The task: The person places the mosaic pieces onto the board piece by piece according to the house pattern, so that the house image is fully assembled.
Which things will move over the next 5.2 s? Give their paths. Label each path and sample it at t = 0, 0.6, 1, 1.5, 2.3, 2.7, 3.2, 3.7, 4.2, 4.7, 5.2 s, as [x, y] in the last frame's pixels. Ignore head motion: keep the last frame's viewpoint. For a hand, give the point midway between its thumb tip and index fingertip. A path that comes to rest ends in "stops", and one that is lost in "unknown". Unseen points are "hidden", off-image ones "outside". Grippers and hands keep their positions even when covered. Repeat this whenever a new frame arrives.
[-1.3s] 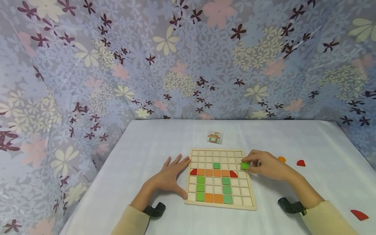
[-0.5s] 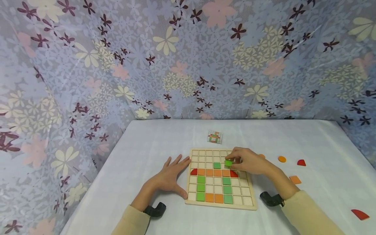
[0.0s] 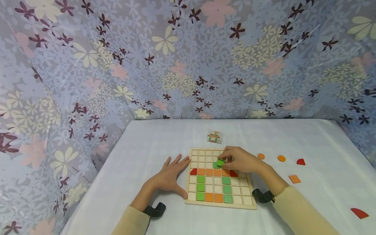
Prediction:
light green square tile: [220, 163] [212, 163] [210, 164] stops
red quarter-circle tile: [301, 162] [301, 162] [301, 162] [301, 162] [301, 162] [301, 162] [301, 162] [301, 162] [301, 162] [298, 162] [285, 158]
right hand: [223, 162] [215, 162] [213, 164] [213, 164] [234, 161] [248, 161] [269, 159] [284, 156] [299, 160] [299, 161] [286, 159]

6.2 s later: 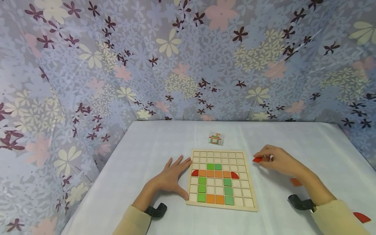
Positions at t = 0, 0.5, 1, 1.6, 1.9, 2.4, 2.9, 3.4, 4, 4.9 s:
red quarter-circle tile: [257, 160] [247, 160] [236, 161] [225, 162] [223, 162] [215, 162] [207, 164] [203, 167] stops
right hand: [260, 160] [249, 161] [239, 161] [228, 161] [225, 161] [218, 161] [211, 163] [206, 167] [208, 162] [236, 165]

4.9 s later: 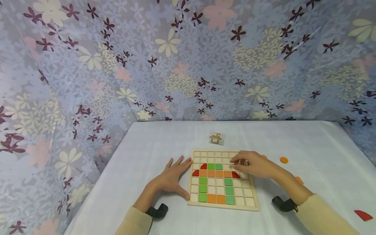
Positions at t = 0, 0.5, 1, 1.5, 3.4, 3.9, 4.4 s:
red quarter-circle tile: [363, 215] [363, 215] [363, 215] hidden hidden [336, 199] [312, 188]
right hand: [236, 164] [250, 171] [265, 172] [282, 175] unknown

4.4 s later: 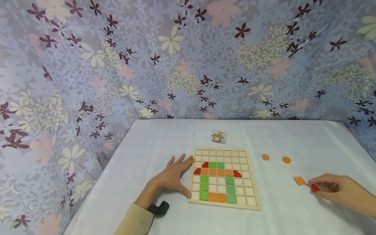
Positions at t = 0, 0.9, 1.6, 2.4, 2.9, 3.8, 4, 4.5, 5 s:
red quarter-circle tile: [316, 189] [272, 171] [259, 168] [244, 164] [234, 163] [228, 165] stops
right hand: [313, 186] [272, 170] [260, 166] [244, 163] [235, 163] [230, 164] [230, 164] [237, 161] [251, 160]

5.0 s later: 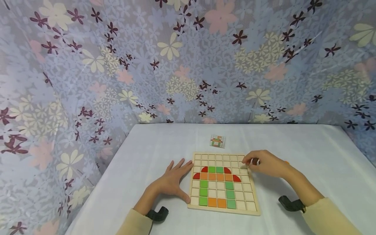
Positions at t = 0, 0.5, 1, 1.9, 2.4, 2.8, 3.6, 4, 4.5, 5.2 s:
orange square tile: [299, 185] [299, 185] [299, 185] [299, 185] [296, 183] [280, 178] [258, 171] [250, 166] [242, 166] [235, 164]
right hand: [250, 164] [261, 173] [272, 179] [299, 181] [294, 181] [281, 176] [260, 170] [252, 165] [244, 164] [238, 163]

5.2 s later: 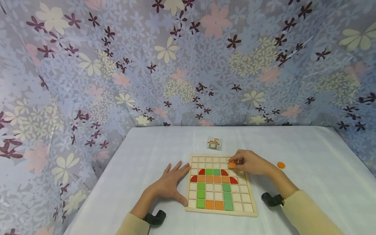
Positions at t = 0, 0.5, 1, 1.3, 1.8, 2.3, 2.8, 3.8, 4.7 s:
orange square tile: [231, 165] [225, 163] [219, 163] [216, 164] stops
right hand: [235, 164] [227, 162] [221, 162] [219, 163] [219, 163] [223, 161] [231, 160] [258, 158] [260, 160]

